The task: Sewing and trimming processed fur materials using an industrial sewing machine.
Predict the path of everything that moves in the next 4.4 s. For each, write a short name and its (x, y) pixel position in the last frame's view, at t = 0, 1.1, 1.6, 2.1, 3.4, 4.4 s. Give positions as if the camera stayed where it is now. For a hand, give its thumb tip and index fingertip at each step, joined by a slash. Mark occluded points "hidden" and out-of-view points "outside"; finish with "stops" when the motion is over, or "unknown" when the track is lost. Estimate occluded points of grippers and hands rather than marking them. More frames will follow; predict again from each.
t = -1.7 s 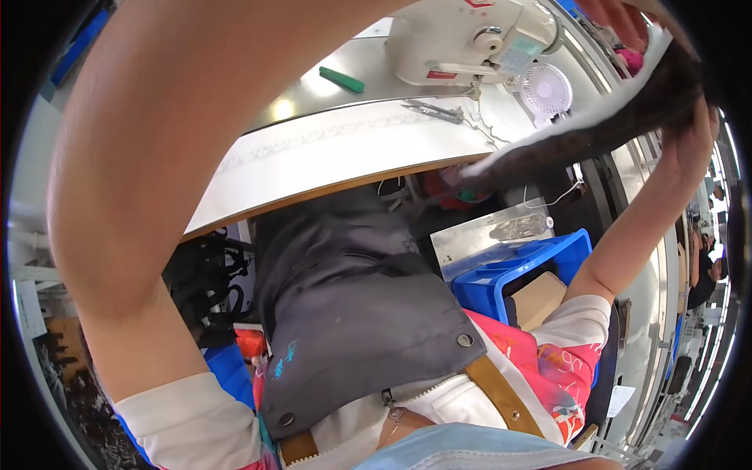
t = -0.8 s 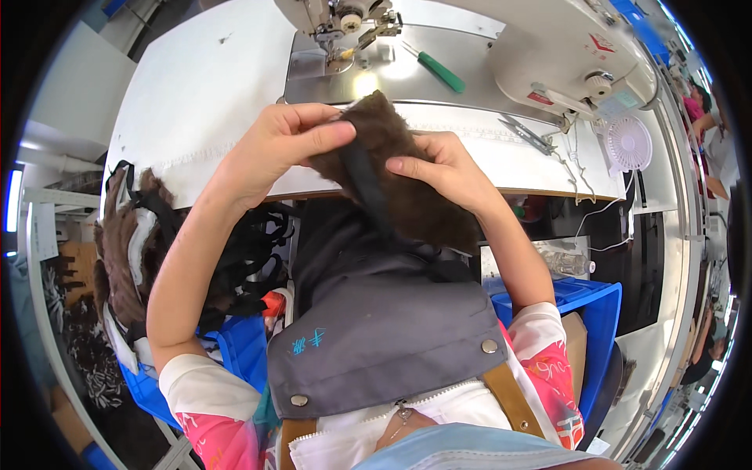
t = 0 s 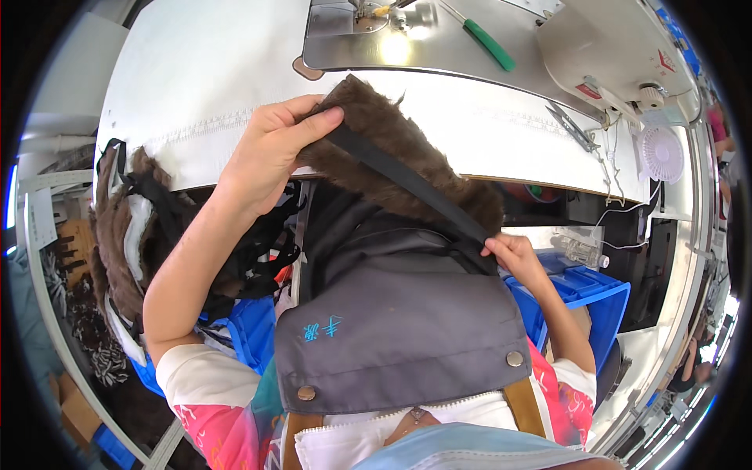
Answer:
brown fur strip with white padding and black strap: (399, 164) (362, 174) (363, 198) (363, 200) (336, 179) (375, 121)
left hand: (337, 108)/(352, 110) (326, 173)/(363, 145) (340, 181)/(375, 157) (351, 199)/(358, 178) (295, 60)/(307, 41) (319, 62)/(339, 38)
right hand: (486, 247)/(489, 255) (382, 180)/(383, 165) (384, 192)/(398, 184) (374, 208)/(379, 191) (341, 125)/(317, 105) (369, 66)/(364, 55)

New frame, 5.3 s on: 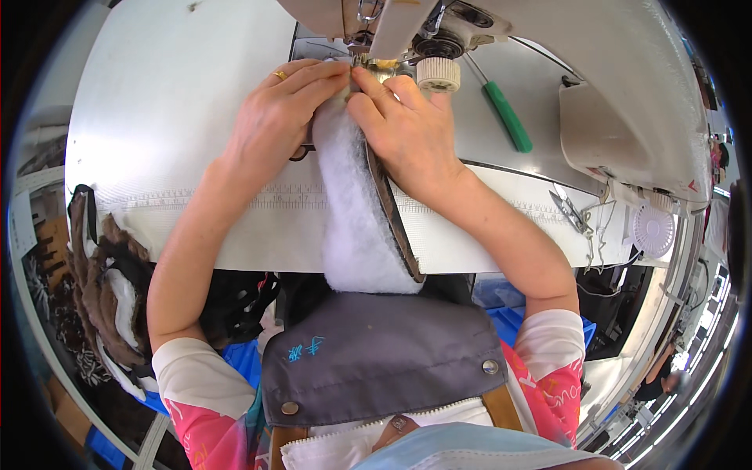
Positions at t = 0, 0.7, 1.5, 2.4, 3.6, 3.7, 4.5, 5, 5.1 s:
brown fur strip with white padding and black strap: (362, 200) (362, 196) (335, 223) (329, 257) (314, 269) (314, 270) (325, 290) (329, 235) (329, 234)
left hand: (307, 101)/(338, 74) (319, 81)/(338, 70) (338, 274)/(313, 200) (288, 287)/(309, 261) (318, 311)/(327, 303) (316, 309)/(325, 302) (340, 313)/(345, 309) (335, 160)/(341, 119) (342, 156)/(348, 115)
right hand: (369, 118)/(361, 108) (370, 112)/(366, 106) (348, 317)/(364, 305) (396, 271)/(402, 261) (308, 185)/(293, 190) (314, 189)/(297, 193) (322, 269)/(311, 268) (343, 267)/(347, 270) (338, 266)/(342, 273)

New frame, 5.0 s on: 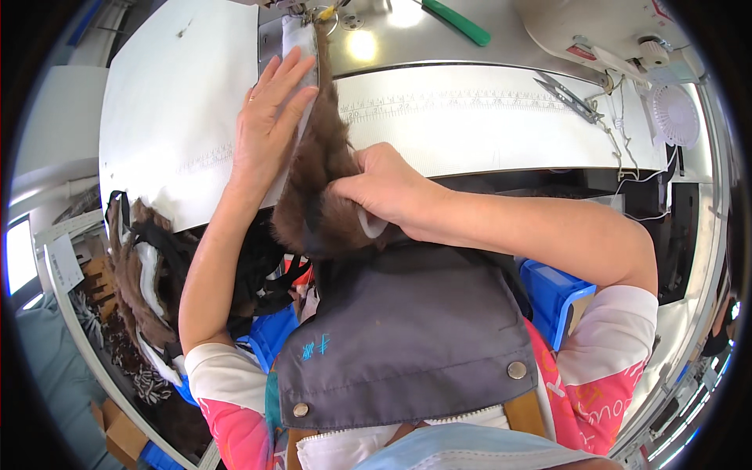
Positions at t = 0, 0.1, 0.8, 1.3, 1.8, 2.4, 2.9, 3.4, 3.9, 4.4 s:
brown fur strip with white padding and black strap: (315, 164) (318, 166) (324, 163) (325, 155) (325, 157) (325, 157) (327, 141) (327, 140) (321, 145) (319, 143)
green-handled awl: (449, 16) (449, 16) (445, 15) (347, 86) (387, 134) (342, 95) (361, 106) (362, 106) (364, 147) (350, 106)
left hand: (306, 99)/(305, 68) (315, 97)/(312, 65) (315, 115)/(314, 78) (314, 119)/(314, 80) (308, 119)/(315, 79) (309, 118)/(313, 81) (312, 96)/(313, 65) (315, 102)/(316, 80) (312, 108)/(317, 86) (311, 110)/(317, 88)
right hand: (334, 193)/(339, 197) (333, 197)/(339, 205) (450, 30)/(458, 18) (347, 112)/(362, 83) (395, 146)/(383, 104) (361, 119)/(345, 82) (384, 127)/(357, 86) (370, 134)/(370, 90) (391, 165)/(368, 125) (371, 134)/(352, 92)

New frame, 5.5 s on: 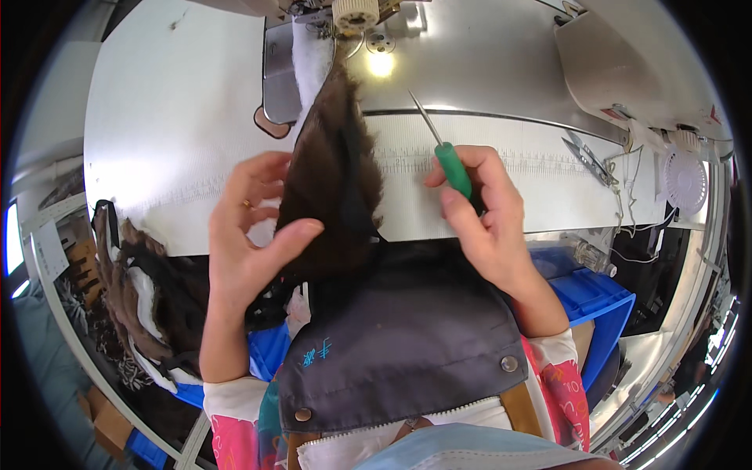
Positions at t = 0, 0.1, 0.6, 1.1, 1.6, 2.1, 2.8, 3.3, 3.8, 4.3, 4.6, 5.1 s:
brown fur strip with white padding and black strap: (329, 176) (329, 184) (333, 222) (341, 209) (348, 202) (348, 205) (350, 193) (351, 184) (347, 184) (348, 195) stops
green-handled awl: (451, 164) (383, 200) (405, 197) (356, 198) (366, 211) (359, 133) (373, 129) (389, 180) (412, 181) (390, 209) (419, 154) (403, 116)
left hand: (304, 197)/(293, 157) (321, 220)/(312, 206) (334, 256)/(338, 260) (346, 259)/(334, 261) (335, 159)/(335, 125) (335, 160)/(336, 124) unknown
right hand: (419, 197)/(425, 161) (386, 233)/(397, 206) (391, 236)/(386, 198) (407, 239)/(374, 200) (413, 259)/(384, 204) (364, 161)/(362, 107) (386, 159)/(374, 110) (412, 198)/(379, 150) (408, 200)/(398, 145) (418, 227)/(384, 181) (424, 175)/(422, 133) (403, 211)/(372, 171)

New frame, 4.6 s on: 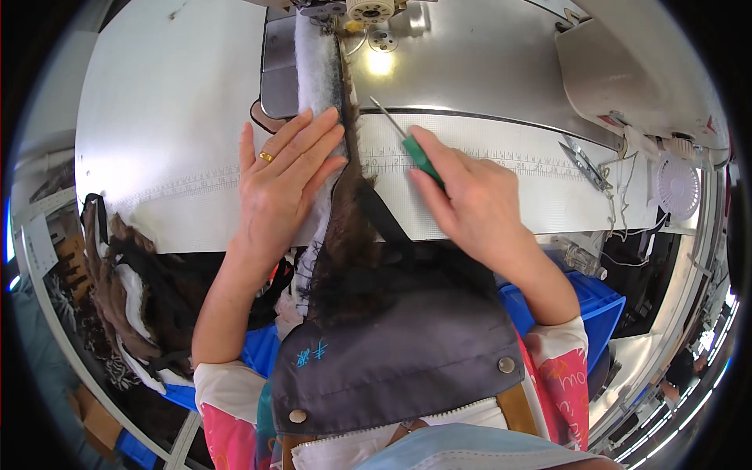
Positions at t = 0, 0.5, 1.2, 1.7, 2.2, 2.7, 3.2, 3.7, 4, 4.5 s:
brown fur strip with white padding and black strap: (343, 194) (341, 197) (351, 187) (350, 186) (345, 157) (338, 149) (329, 159) (333, 143) stops
green-handled awl: (417, 154) (402, 115) (380, 65) (398, 103) (401, 91) (416, 201) (330, 263) (379, 287) (472, 176) (375, 144)
left hand: (333, 160)/(336, 132) (333, 161)/(336, 132) (342, 165)/(340, 136) (340, 165)/(339, 134) (334, 119)/(335, 87) (326, 86)/(333, 58) (324, 140)/(329, 95) (326, 157)/(333, 117) (326, 156)/(333, 117) (322, 161)/(329, 118)
right hand: (421, 175)/(421, 133) (399, 211)/(369, 170) (388, 83)/(378, 54) (417, 114)/(398, 84) (421, 105)/(400, 81) (401, 217)/(412, 184) (311, 276)/(335, 273) (363, 306)/(357, 281) (474, 195)/(478, 160) (378, 181)/(393, 125)

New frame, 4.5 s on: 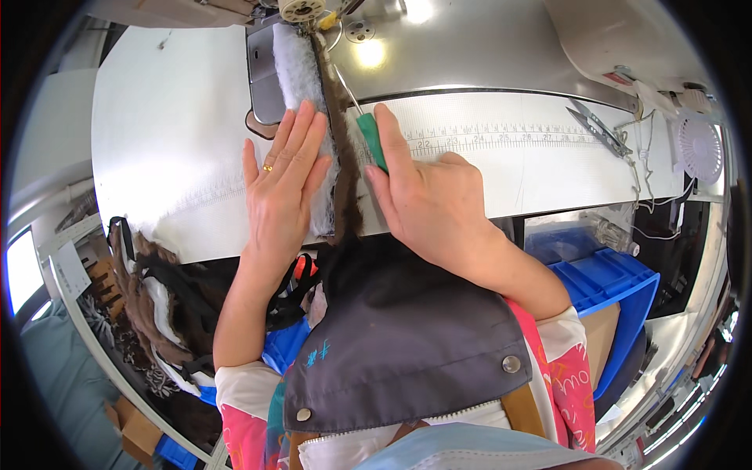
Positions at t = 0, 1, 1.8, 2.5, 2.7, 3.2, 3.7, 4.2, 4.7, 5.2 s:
brown fur strip with white padding and black strap: (329, 141) (334, 141) (335, 131) (330, 125) (328, 112) (326, 103) (319, 103) (321, 99) (321, 101) (315, 95)
green-handled awl: (370, 135) (420, 180) (421, 125) (387, 63) (390, 82) (411, 83) (386, 210) (341, 205) (380, 123) (343, 113)
left hand: (323, 159)/(322, 116) (324, 162)/(327, 119) (331, 163)/(329, 121) (332, 158)/(334, 116) (328, 139)/(327, 97) (317, 95)/(316, 66) (303, 108)/(309, 90) (313, 120)/(317, 102) (320, 133)/(319, 109) (320, 135)/(320, 109)
right hand: (379, 171)/(385, 114) (424, 206)/(414, 151) (446, 110)/(426, 81) (410, 80)/(395, 56) (407, 85)/(384, 60) (421, 99)/(408, 72) (388, 213)/(391, 193) (351, 216)/(342, 187) (387, 159)/(391, 111) (358, 149)/(355, 99)

